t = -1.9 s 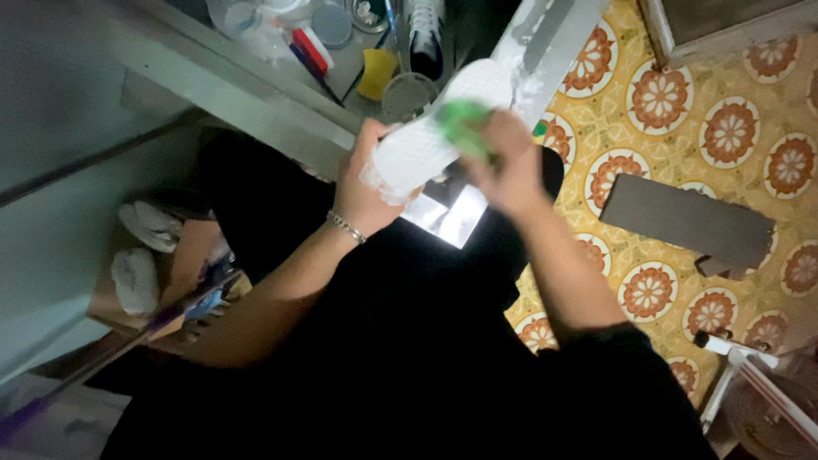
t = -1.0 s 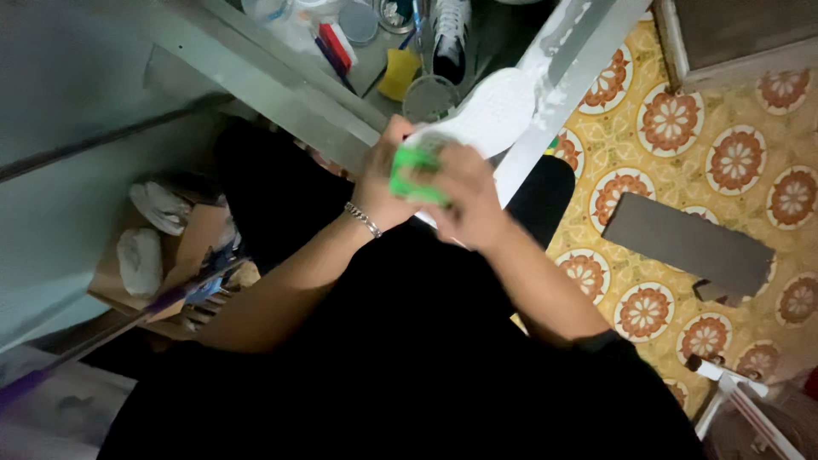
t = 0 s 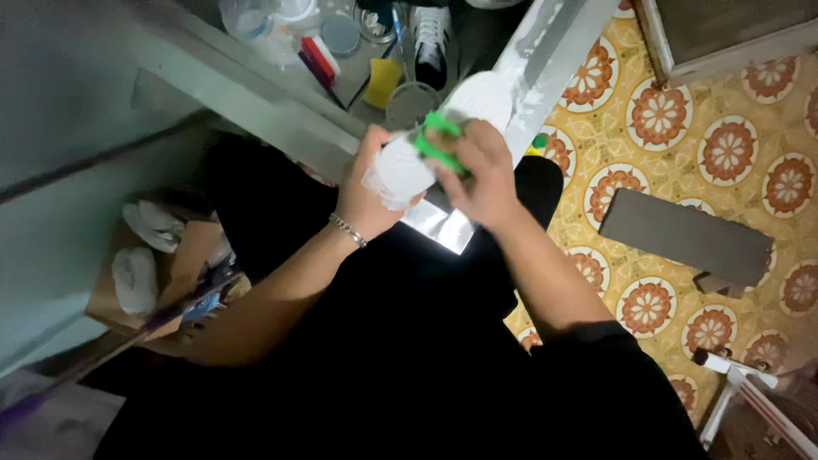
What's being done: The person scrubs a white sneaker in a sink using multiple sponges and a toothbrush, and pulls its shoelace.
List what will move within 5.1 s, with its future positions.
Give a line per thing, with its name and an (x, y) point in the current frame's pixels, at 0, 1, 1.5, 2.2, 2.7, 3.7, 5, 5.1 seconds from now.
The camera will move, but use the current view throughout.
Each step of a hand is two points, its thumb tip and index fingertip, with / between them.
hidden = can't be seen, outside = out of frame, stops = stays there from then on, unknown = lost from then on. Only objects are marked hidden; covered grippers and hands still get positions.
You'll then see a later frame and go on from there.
white sneaker with dark stripes: (441, 134) (456, 107) (426, 111) (448, 123) (447, 115) (429, 90) (271, 108) (271, 109)
green scrub brush: (440, 141) (537, 68) (525, 57) (523, 71) (523, 66) (475, 88) (404, 103) (408, 94)
left hand: (421, 192)/(395, 149) (422, 222)/(408, 148) (361, 36)/(401, 1) (443, 48)/(458, 64) (431, 16)/(449, 43) (411, 10)/(426, 25) (283, 130)/(235, 91) (277, 161)/(239, 119)
right hand: (430, 163)/(437, 148) (492, 70)/(517, 42) (522, 91)/(553, 37) (503, 89)/(515, 75) (504, 81)/(513, 60) (460, 114)/(474, 92) (417, 113)/(421, 104) (410, 134)/(409, 110)

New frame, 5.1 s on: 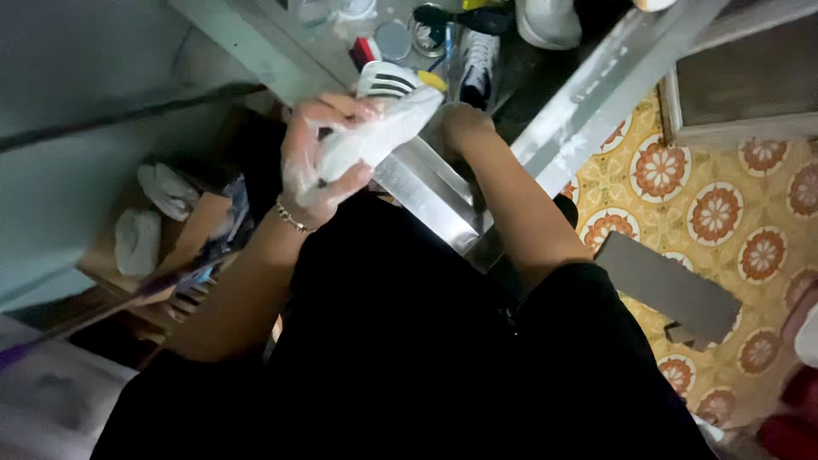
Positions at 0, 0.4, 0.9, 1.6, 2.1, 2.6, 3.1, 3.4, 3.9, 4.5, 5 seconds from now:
white sneaker with dark stripes: (381, 121) (376, 129) (415, 142) (410, 139) (417, 137) (415, 132) (419, 138) (420, 141) (410, 156) (438, 160) (427, 157)
green scrub brush: (456, 115) (494, 78) (490, 106) (472, 115) (495, 104) (438, 141) (477, 116) (492, 104) (458, 156) (530, 140) (552, 166)
left hand: (371, 168)/(352, 125) (353, 193)/(366, 165) (406, 185)/(401, 165) (406, 185)/(404, 169) (409, 180)/(406, 162) (405, 180)/(401, 159) (424, 172)/(427, 141) (420, 181)/(422, 149) (399, 189)/(403, 166) (389, 186)/(405, 166) (495, 194)/(525, 138)
right hand: (449, 151)/(451, 128) (490, 104)/(496, 56) (471, 148)/(473, 91) (452, 138)/(468, 114) (477, 122)/(492, 98) (415, 170)/(433, 137) (456, 133)/(468, 111) (477, 119)/(489, 99) (435, 180)/(450, 154) (521, 146)/(540, 131) (551, 174)/(564, 165)

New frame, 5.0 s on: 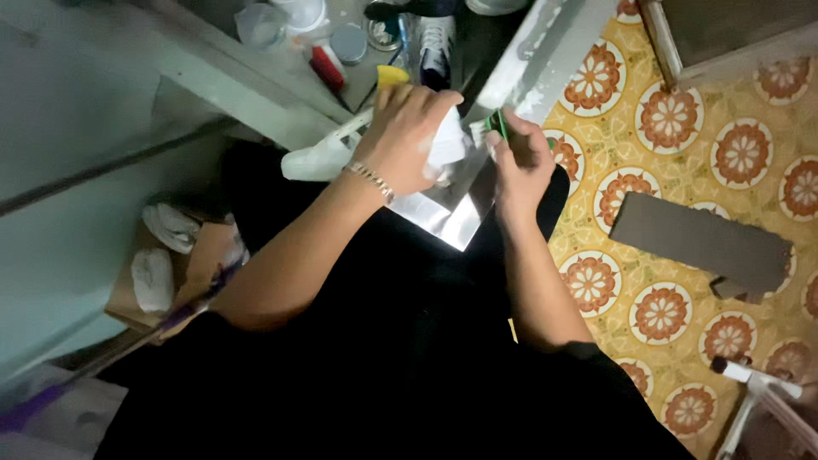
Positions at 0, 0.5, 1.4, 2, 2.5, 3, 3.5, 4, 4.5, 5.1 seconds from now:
white sneaker with dark stripes: (364, 143) (400, 133) (451, 109) (421, 121) (406, 124) (398, 119) (379, 125) (378, 121) (376, 131) (354, 156)
green scrub brush: (493, 126) (522, 123) (555, 97) (464, 129) (464, 115) (429, 125) (447, 120) (379, 170) (402, 139) (425, 117)
left hand: (443, 167)/(454, 103) (453, 158)/(483, 80) (469, 143)/(479, 81) (429, 156)/(440, 95) (415, 160)/(418, 102) (413, 157)/(412, 76) (375, 187)/(345, 123) (375, 181)/(340, 138) (377, 197)/(349, 140) (339, 211)/(320, 161)
right hand: (493, 135)/(506, 123) (501, 141)/(527, 120) (528, 116)/(565, 86) (443, 155)/(466, 128) (442, 139)/(464, 110) (404, 152)/(424, 120) (422, 140)/(444, 108) (362, 208)/(366, 174) (385, 171)/(394, 138) (411, 141)/(421, 117)

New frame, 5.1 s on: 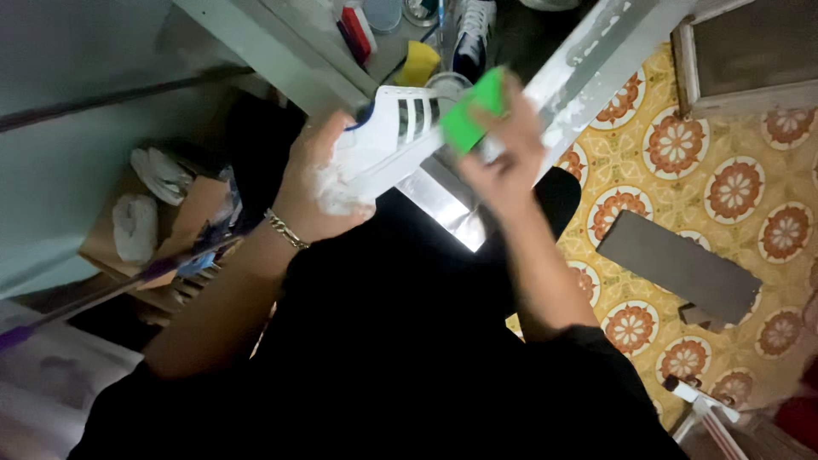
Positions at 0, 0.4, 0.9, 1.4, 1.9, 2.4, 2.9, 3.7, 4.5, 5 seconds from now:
white sneaker with dark stripes: (396, 141) (394, 140) (397, 143) (394, 144) (395, 146) (372, 118) (363, 107) (339, 84) (346, 107) (356, 119)
green scrub brush: (474, 110) (449, 134) (495, 106) (503, 107) (486, 136) (516, 94) outside outside stops
yellow sponge: (418, 64) (418, 64) (418, 64) (418, 64) (418, 64) (418, 64) (418, 64) (407, 87) hidden hidden
left hand: (369, 195)/(360, 140) (361, 185)/(357, 153) (362, 187)/(360, 145) (360, 193)/(353, 141) (362, 188)/(361, 143) (323, 164)/(328, 157) (338, 173)/(308, 128) (393, 141)/(400, 123) (329, 112)/(325, 118) (319, 64)/(312, 13)
right hand: (458, 134)/(477, 111) (422, 166)/(438, 136) (474, 137)/(492, 107) (483, 135)/(498, 119) (471, 169)/(483, 139) (497, 110)/(522, 85) (449, 19)/(462, 14) (410, 76)/(419, 59) (450, 89)/(456, 87) (435, 102)/(442, 96)

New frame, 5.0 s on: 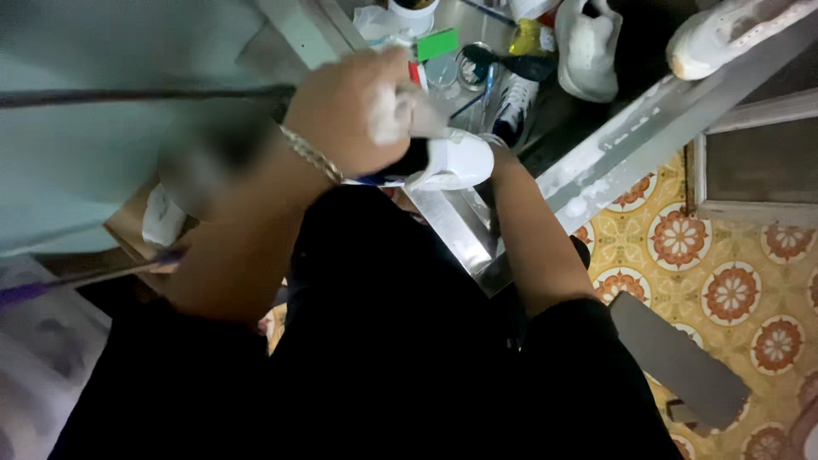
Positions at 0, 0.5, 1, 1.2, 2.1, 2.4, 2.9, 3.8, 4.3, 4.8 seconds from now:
white sneaker with dark stripes: (422, 156) (422, 157) (440, 153) (450, 168) (453, 167) (452, 167) (458, 166) (460, 163) (456, 165) (453, 162)
yellow sponge: hidden (471, 120) (520, 133) (506, 147) (518, 140) (514, 149) (506, 154) (542, 135) (505, 154) (513, 141)
left hand: (403, 106)/(407, 66) (433, 170)/(388, 184) (437, 132)/(426, 150) (443, 143)/(450, 148) (441, 142)/(457, 145) (440, 141)/(462, 145) (436, 140)/(458, 148) (439, 133)/(465, 144) (436, 124)/(467, 134) (426, 121)/(452, 128)
right hand: (471, 155)/(478, 151) (475, 130)/(479, 125) (515, 139)/(530, 110) (510, 155)/(505, 140) (528, 157)/(514, 154) (526, 165)/(510, 159) (514, 175)/(499, 173) (544, 131)/(544, 114) (523, 176)/(502, 170) (524, 162)/(504, 155)

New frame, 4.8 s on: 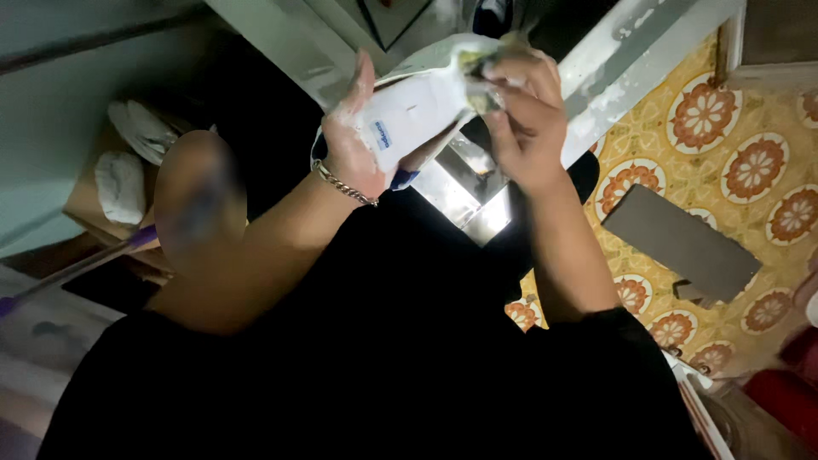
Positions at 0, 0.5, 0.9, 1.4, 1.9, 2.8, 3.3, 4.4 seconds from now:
white sneaker with dark stripes: (409, 109) (412, 110) (417, 112) (418, 114) (420, 105) (424, 110) (423, 70) (424, 81)
yellow sponge: (478, 79) (487, 77) (493, 83) (491, 95) (453, 90) (525, 72) (584, 59) (435, 112)
left hand: (359, 61)/(403, 55) (360, 67)/(413, 63) (367, 78)/(377, 56) (383, 80)/(416, 80) (392, 117)/(399, 89) (379, 129)/(421, 91) (453, 158)/(463, 149) (464, 179)/(461, 151)
right hand: (495, 111)/(472, 94) (499, 103)/(477, 103) (509, 116)/(488, 112) (498, 132)/(470, 120) (460, 105)/(448, 101) (521, 99)/(514, 110) (581, 78)/(585, 51) (430, 135)/(427, 130)

